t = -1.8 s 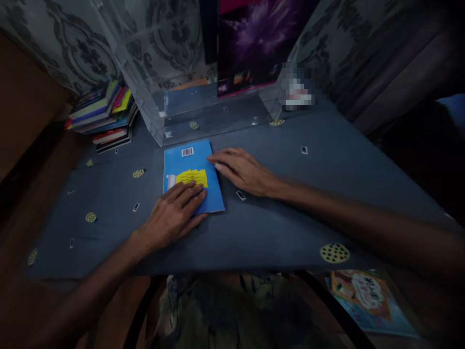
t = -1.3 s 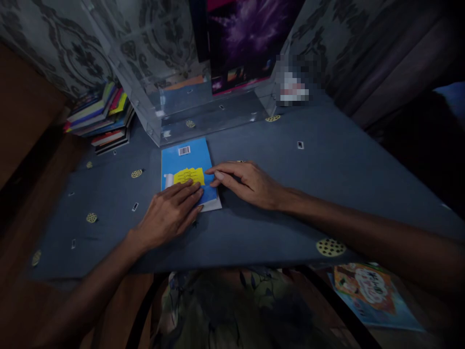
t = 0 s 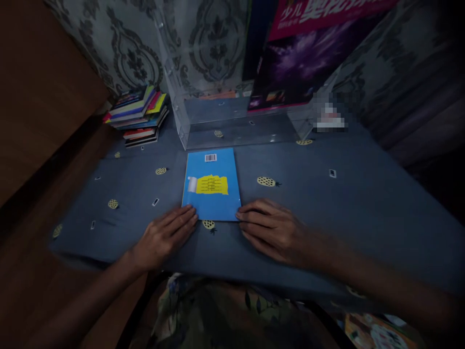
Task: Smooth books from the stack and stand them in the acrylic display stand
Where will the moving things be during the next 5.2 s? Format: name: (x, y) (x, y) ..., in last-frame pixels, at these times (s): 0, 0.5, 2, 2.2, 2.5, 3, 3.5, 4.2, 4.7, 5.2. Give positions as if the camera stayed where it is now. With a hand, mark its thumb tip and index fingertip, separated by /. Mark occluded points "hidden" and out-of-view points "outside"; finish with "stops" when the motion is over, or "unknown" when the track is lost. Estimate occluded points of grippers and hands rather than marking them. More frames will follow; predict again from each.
blue book with yellow heart: (211, 183) (211, 183) (211, 183) (211, 183) (211, 183) (211, 183) (211, 183) (214, 225) (224, 268) (230, 168)
left hand: (191, 230)/(205, 218) (189, 227)/(198, 220) (214, 162)/(220, 154) (215, 161)/(220, 153) (215, 162)/(220, 154) (223, 199)/(239, 193) (221, 220)/(238, 215) (190, 291)/(204, 233) (177, 292)/(201, 259) (186, 151)/(201, 147)
right hand: (243, 232)/(237, 232) (203, 256)/(194, 209) (214, 169)/(214, 151) (220, 167)/(219, 150) (224, 167)/(219, 151) (227, 164)/(221, 151) (226, 180)/(221, 163) (241, 288)/(225, 243) (279, 301)/(248, 278) (251, 182)/(256, 192)

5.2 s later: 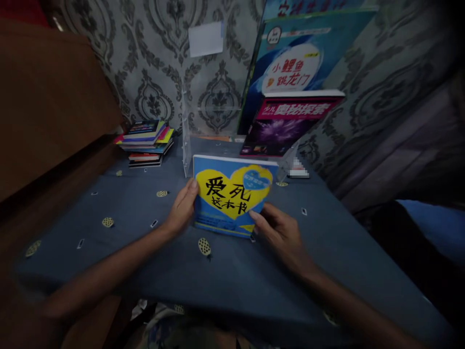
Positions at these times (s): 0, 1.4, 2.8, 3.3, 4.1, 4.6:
blue book with yellow heart: (230, 198) (224, 212) stops
left hand: (198, 180)/(207, 178) (213, 190)/(222, 187) (233, 184)/(238, 185) (234, 184)/(239, 186) (238, 193)/(244, 192) (240, 235)/(250, 225)
right hand: (248, 212)/(250, 220) (236, 205)/(231, 196) (246, 200)/(242, 195) (245, 200)/(243, 187) stops

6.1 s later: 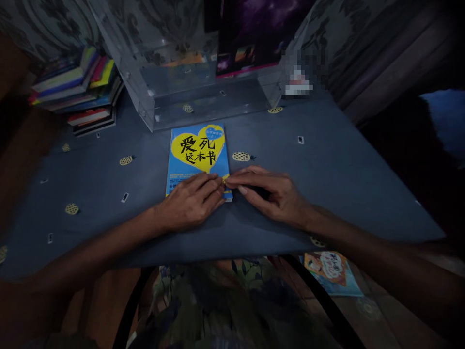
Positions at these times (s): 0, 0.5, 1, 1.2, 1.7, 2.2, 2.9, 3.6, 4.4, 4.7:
blue book with yellow heart: (198, 162) (198, 162) (198, 162) (198, 162) (198, 162) (198, 162) (207, 175) (224, 150) hidden outside
left hand: (223, 199)/(227, 191) (201, 214)/(210, 204) (174, 213)/(185, 204) (179, 202)/(187, 194) (192, 159)/(193, 142) (188, 156)/(183, 138) (180, 144)/(187, 142) unknown
right hand: (239, 187)/(221, 183) (232, 208)/(216, 203) (231, 208)/(217, 204) (228, 204)/(211, 195) (206, 152)/(204, 131) (211, 171)/(212, 140) (215, 172)/(220, 142) (253, 121)/(232, 128) outside outside

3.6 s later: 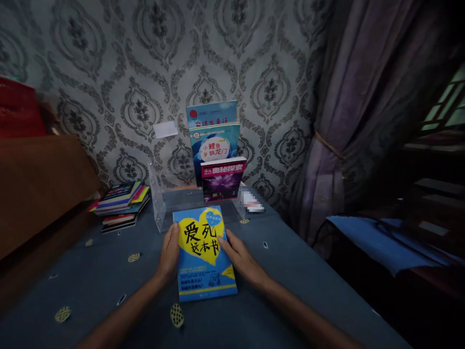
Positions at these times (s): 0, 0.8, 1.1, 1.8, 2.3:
blue book with yellow heart: (203, 251) (228, 173) (226, 173) (222, 180) (222, 179)
right hand: (216, 236)/(211, 237) (242, 175)/(239, 169) (239, 173)/(236, 167) (239, 178)/(235, 172) (238, 179)/(234, 179)

